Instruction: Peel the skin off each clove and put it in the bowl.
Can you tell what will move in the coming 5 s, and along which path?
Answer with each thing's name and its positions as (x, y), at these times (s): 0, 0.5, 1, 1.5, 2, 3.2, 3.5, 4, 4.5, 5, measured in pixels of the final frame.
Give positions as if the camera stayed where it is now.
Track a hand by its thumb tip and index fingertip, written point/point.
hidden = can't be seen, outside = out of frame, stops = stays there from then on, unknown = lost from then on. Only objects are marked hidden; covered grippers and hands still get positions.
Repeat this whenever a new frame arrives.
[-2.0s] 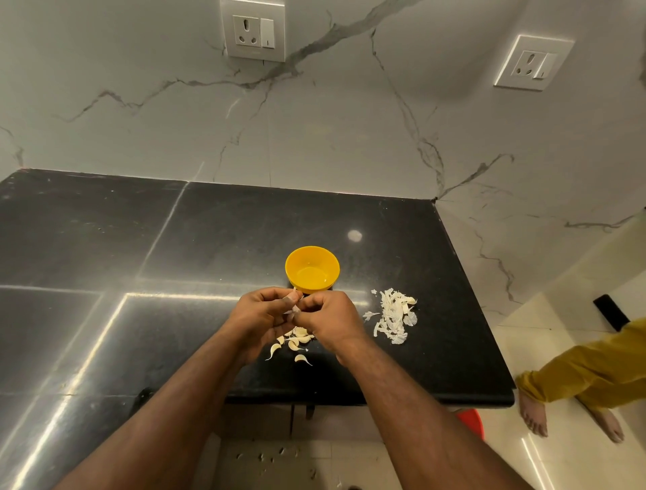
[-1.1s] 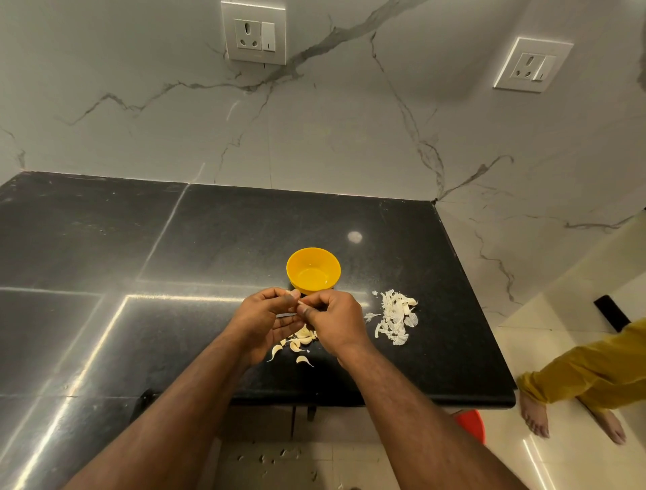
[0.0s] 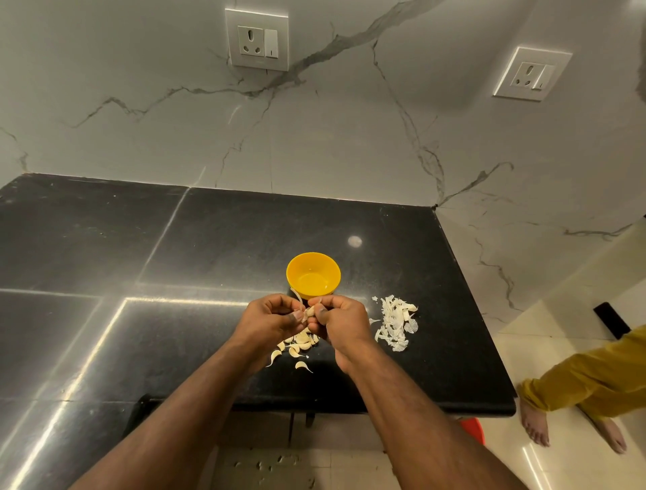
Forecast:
garlic clove with long thin tip: (303, 312) (283, 316) (285, 310) (273, 318) (319, 310) (287, 327) hidden hidden hidden (274, 338)
small unpeeled garlic clove: (311, 312) (310, 310) (304, 311) (307, 330) hidden hidden hidden hidden hidden hidden
left hand: (300, 318)/(304, 314) (286, 312)/(293, 312) (300, 307)/(302, 311) (281, 321)/(284, 324) (317, 334)/(332, 312) (287, 324)/(290, 312) (286, 337)/(288, 319) (288, 361)/(288, 353) (284, 356)/(288, 349) (277, 335)/(281, 327)
right hand: (316, 309)/(307, 306) (312, 309)/(306, 301) (302, 313)/(297, 306) (305, 331)/(306, 326) (315, 313)/(312, 312) (315, 338)/(312, 326) (310, 337)/(305, 325) (299, 366)/(300, 359) (306, 356)/(306, 349) (311, 340)/(308, 335)

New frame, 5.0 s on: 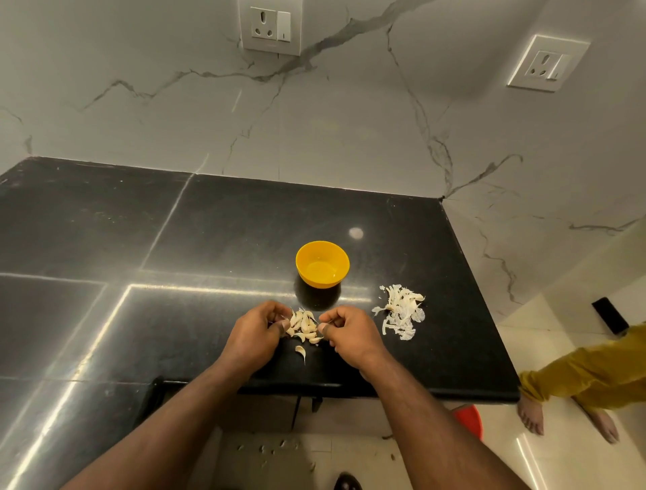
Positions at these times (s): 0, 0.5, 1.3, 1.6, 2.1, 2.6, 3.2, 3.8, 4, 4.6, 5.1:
garlic clove with long thin tip: (285, 324) (308, 312) (311, 311) (313, 311) (316, 306) (318, 301) (318, 301) (316, 299) (316, 295) (314, 300) (331, 307)
left hand: (287, 322)/(292, 314) (305, 317)/(306, 302) (308, 305)/(309, 299) (309, 306)/(313, 298) (308, 300)/(315, 294) (313, 304)/(319, 298) (316, 302)/(315, 298) (316, 300)/(317, 296) (313, 297)/(315, 294) (312, 299)/(315, 298) (330, 308)/(335, 309)
right hand: (321, 327)/(318, 322) (310, 315)/(309, 313) (318, 315)/(313, 316) (319, 314)/(316, 318) (321, 307)/(315, 309) (321, 299)/(315, 304) (321, 303)/(313, 305) (320, 292)/(319, 302) (321, 291)/(318, 301) (323, 300)/(316, 308) (389, 309)/(378, 304)

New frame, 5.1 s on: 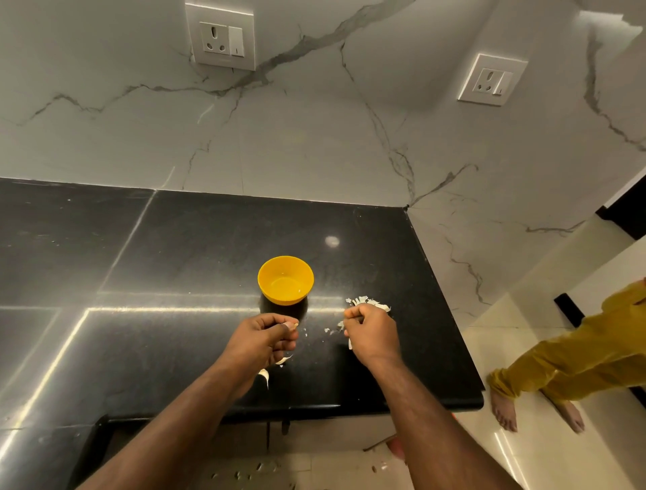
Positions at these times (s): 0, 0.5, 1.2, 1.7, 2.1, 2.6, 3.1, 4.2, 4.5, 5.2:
garlic clove with long thin tip: (293, 325) (293, 316) (285, 314) (282, 315) (281, 319) (283, 319) (278, 319) (283, 320) (285, 320) (281, 312)
left hand: (292, 326)/(297, 326) (294, 314)/(291, 314) (284, 312)/(284, 315) (279, 313)/(280, 314) (279, 317)/(280, 315) (280, 320)/(286, 319) (276, 319)/(281, 314) (282, 323)/(285, 311) (283, 324)/(287, 312) (281, 314)/(283, 308)
right hand: (353, 323)/(342, 319) (296, 315)/(289, 308) (280, 315)/(283, 316) (280, 319)/(278, 311) (281, 319)/(279, 318) (285, 323)/(282, 327) (290, 313)/(286, 314) (289, 318)/(290, 305) (291, 316)/(289, 305) (317, 317)/(309, 315)

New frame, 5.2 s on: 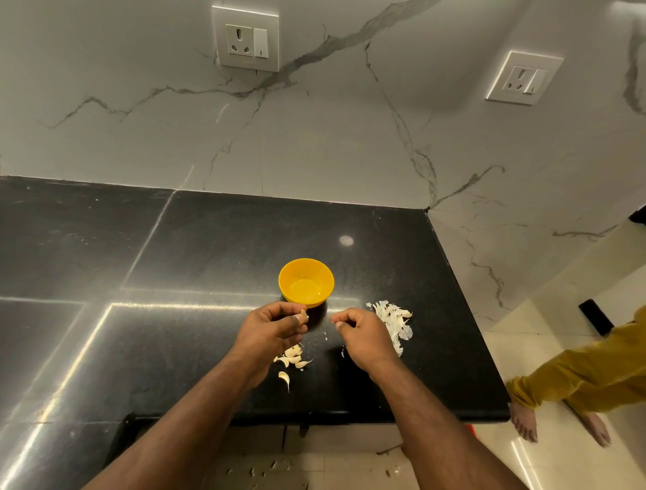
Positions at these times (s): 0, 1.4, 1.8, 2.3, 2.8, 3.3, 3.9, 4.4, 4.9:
left hand: (302, 319)/(304, 312) (305, 329)/(304, 323) (301, 329)/(305, 323) (301, 323)/(304, 320) (303, 325)/(307, 323) (299, 323)/(305, 320) (304, 322)/(313, 324) (300, 325)/(306, 326) (303, 324)/(312, 328)
right hand: (338, 322)/(330, 319) (308, 327)/(309, 329) (312, 333)/(308, 331) (319, 322)/(314, 323) (309, 326)/(312, 317) (339, 321)/(333, 310) (314, 324)/(312, 322) (317, 323)/(314, 326) (322, 323)/(314, 325)

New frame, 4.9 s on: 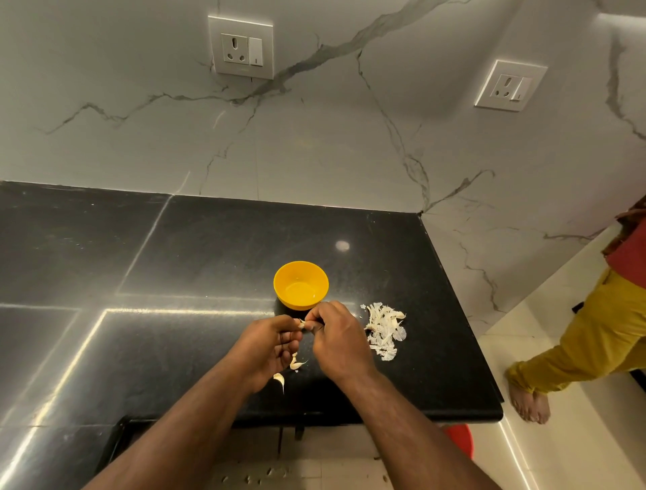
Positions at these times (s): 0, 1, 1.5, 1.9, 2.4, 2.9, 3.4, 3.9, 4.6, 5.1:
left hand: (298, 325)/(306, 329) (294, 319)/(301, 316) (292, 318)/(298, 312) (290, 321)/(296, 314) (300, 326)/(302, 314) (301, 333)/(305, 323) (299, 334)/(297, 325) stops
right hand: (317, 324)/(309, 325) (306, 317)/(305, 318) (306, 319)/(305, 319) (300, 319)/(299, 317) (312, 318)/(310, 319) (341, 316)/(338, 305) (306, 324)/(305, 316) (301, 330)/(302, 313) (297, 332)/(296, 319) (299, 333)/(297, 321)

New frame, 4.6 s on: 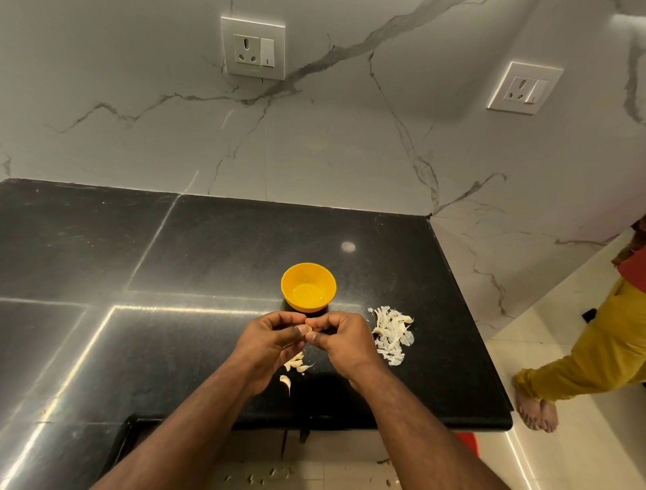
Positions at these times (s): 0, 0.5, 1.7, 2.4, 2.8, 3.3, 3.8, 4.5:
right hand: (304, 335)/(303, 322) (306, 336)/(305, 324) (314, 338)/(312, 334) (318, 329)/(312, 330) (320, 336)/(315, 320) (304, 339)/(300, 331) (311, 336)/(303, 329) (310, 333)/(304, 327)

